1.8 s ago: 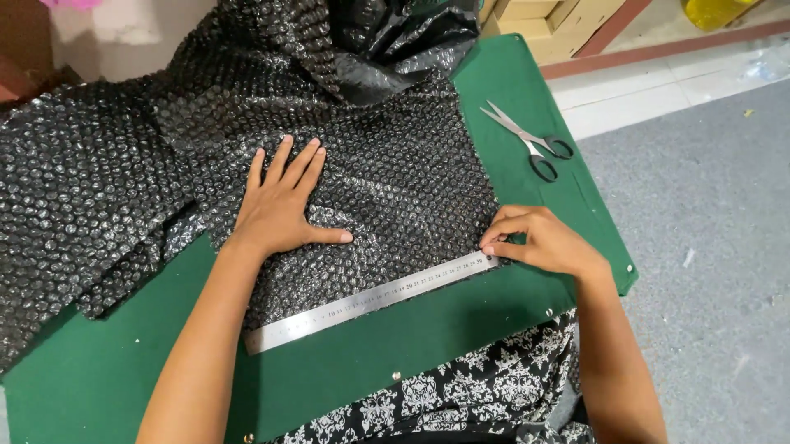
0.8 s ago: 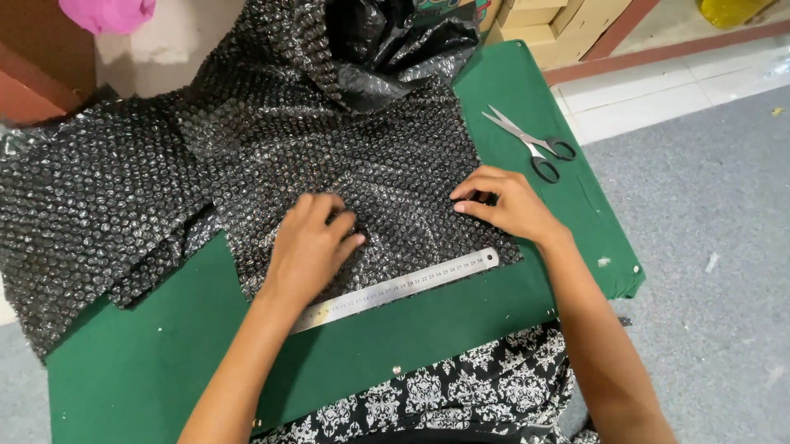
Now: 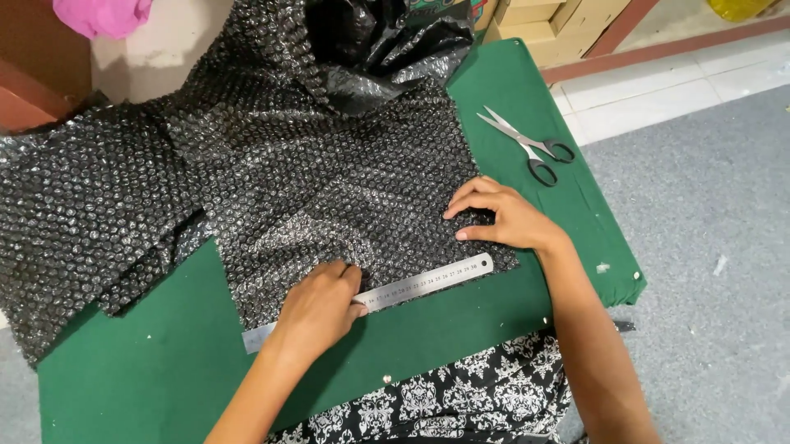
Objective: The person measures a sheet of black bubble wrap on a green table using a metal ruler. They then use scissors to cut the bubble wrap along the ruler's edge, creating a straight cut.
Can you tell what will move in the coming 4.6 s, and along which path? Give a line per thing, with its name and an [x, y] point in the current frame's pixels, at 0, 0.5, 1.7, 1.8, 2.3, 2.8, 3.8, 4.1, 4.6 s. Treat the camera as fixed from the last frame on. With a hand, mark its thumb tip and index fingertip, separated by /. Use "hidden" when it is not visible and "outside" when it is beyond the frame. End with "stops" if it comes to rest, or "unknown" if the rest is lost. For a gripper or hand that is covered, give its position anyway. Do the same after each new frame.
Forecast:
metal ruler: [373, 300] [369, 307] [432, 235] [433, 222] [436, 191] [431, 200] [420, 223] stops
left hand: [357, 313]/[349, 298] [358, 317]/[349, 319] [433, 241]/[427, 243] [438, 216]/[432, 217] [443, 197]/[428, 200] [429, 208]/[406, 174] [441, 300]/[426, 216] [443, 302]/[425, 218] [442, 310]/[418, 224]
right hand: [457, 237]/[446, 217] [456, 238]/[445, 218] [456, 238]/[445, 199] [457, 237]/[446, 200] [457, 235]/[452, 202] [456, 244]/[453, 210] [448, 268]/[441, 234] [451, 267]/[442, 237] [445, 249]/[438, 229]

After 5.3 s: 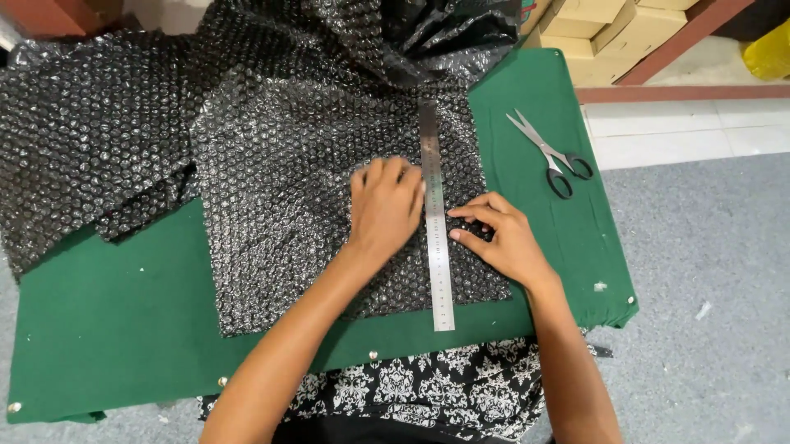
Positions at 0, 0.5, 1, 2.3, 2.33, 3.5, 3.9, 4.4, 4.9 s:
metal ruler: [434, 210] [434, 210] [434, 210] [437, 208] [437, 207] [438, 190] stops
black bubble wrap sheet: [299, 138] [301, 113] stops
left hand: [417, 188]/[419, 180] [419, 61]/[411, 10] [427, 86]/[418, 57] [442, 233]/[432, 164] [442, 241]/[435, 170] [437, 285]/[434, 256] [439, 284]/[445, 211] [437, 282]/[438, 195] [440, 281]/[424, 192]
right hand: [455, 237]/[451, 215] [455, 235]/[449, 213] [455, 232]/[450, 213] [455, 235]/[452, 211] [455, 235]/[452, 211] [453, 236]/[452, 212] [457, 237]/[453, 212] [455, 141]/[450, 133] [450, 155]/[448, 142]

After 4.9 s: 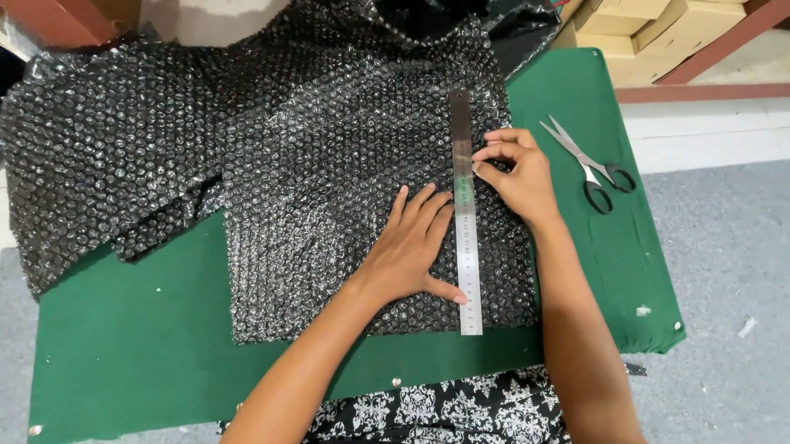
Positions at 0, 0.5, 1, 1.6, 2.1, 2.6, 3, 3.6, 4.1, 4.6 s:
left hand: [468, 307]/[452, 210] [464, 309]/[467, 209] [462, 307]/[480, 241] [461, 334]/[475, 244] [462, 330]/[472, 239] [465, 328]/[465, 234] stops

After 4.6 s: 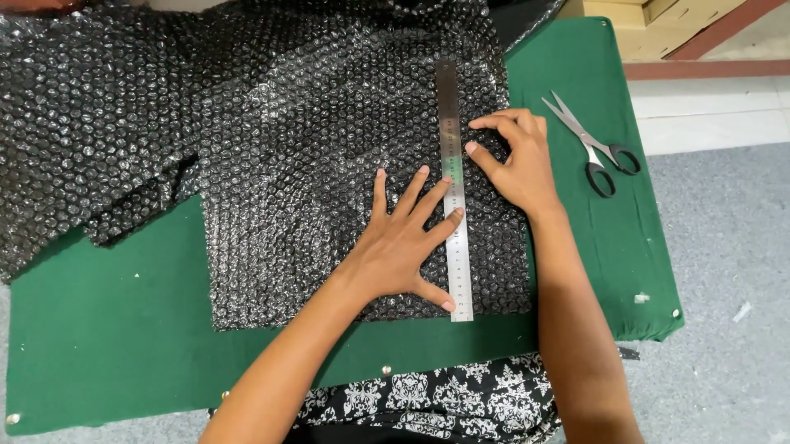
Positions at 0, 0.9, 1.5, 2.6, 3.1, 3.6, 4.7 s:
metal ruler: [453, 184] [454, 184] [456, 180] [447, 167] stops
left hand: [454, 313]/[459, 218] [455, 314]/[460, 216] [459, 310]/[462, 212] [451, 286]/[455, 189] [451, 281]/[452, 187] [452, 280]/[453, 186] [448, 278]/[458, 180]
right hand: [467, 151]/[473, 125] [466, 149]/[473, 126] [467, 141]/[473, 123] [470, 118]/[465, 100] [473, 150]/[470, 118] [579, 157]/[574, 138] [616, 160]/[619, 144]

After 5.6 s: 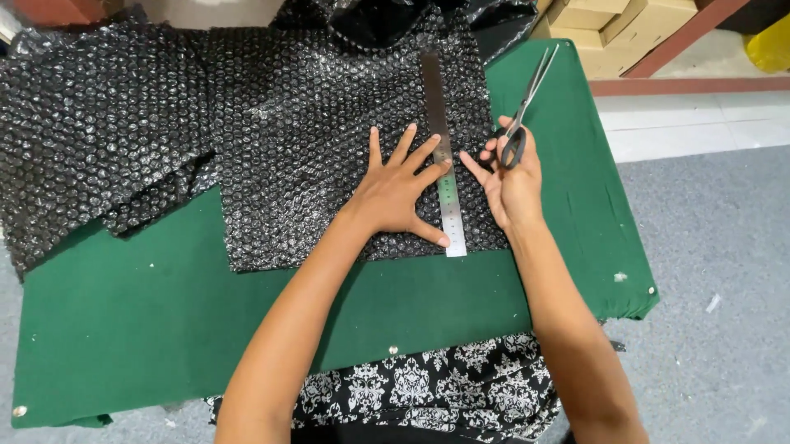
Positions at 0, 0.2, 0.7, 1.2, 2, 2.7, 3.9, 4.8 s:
black-handled scissors: [521, 113] [526, 111] [549, 126] [510, 177] [512, 300] [498, 303] [481, 290] [483, 275]
left hand: [453, 248]/[450, 167] [452, 246]/[449, 164] [451, 248]/[448, 165] [440, 251]/[458, 216] [438, 241]/[445, 244] [459, 235]/[457, 245] [466, 254]/[454, 258] [466, 257]/[456, 263]
right hand: [502, 138]/[501, 119] [508, 134]/[507, 119] [538, 153]/[531, 134] [508, 207]/[493, 178] [534, 314]/[489, 322] [514, 318]/[476, 327] [492, 308]/[463, 312] [485, 299]/[470, 300]

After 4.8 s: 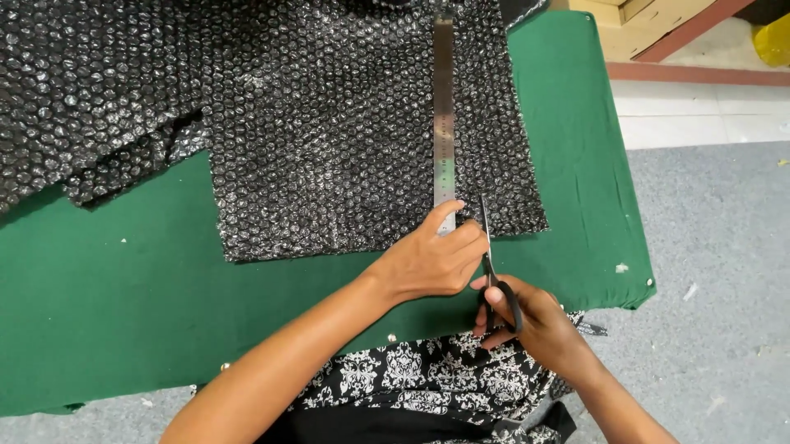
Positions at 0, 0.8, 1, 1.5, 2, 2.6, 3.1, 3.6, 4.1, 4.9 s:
black bubble wrap sheet: [311, 68] [308, 68] [308, 68] [306, 69] [306, 70] [302, 67] stops
left hand: [479, 249]/[464, 254] [477, 249]/[465, 254] [476, 251]/[462, 257] [475, 251]/[463, 257] [465, 231]/[469, 227] [470, 231]/[477, 221] stops
right hand: [490, 292]/[472, 291] [495, 291]/[475, 292] [495, 292]/[474, 294] [490, 294]/[473, 295] [497, 287]/[475, 292] [486, 278]/[483, 301] [487, 279]/[487, 308] [488, 278]/[482, 297] [487, 266]/[484, 289] [489, 268]/[486, 291]

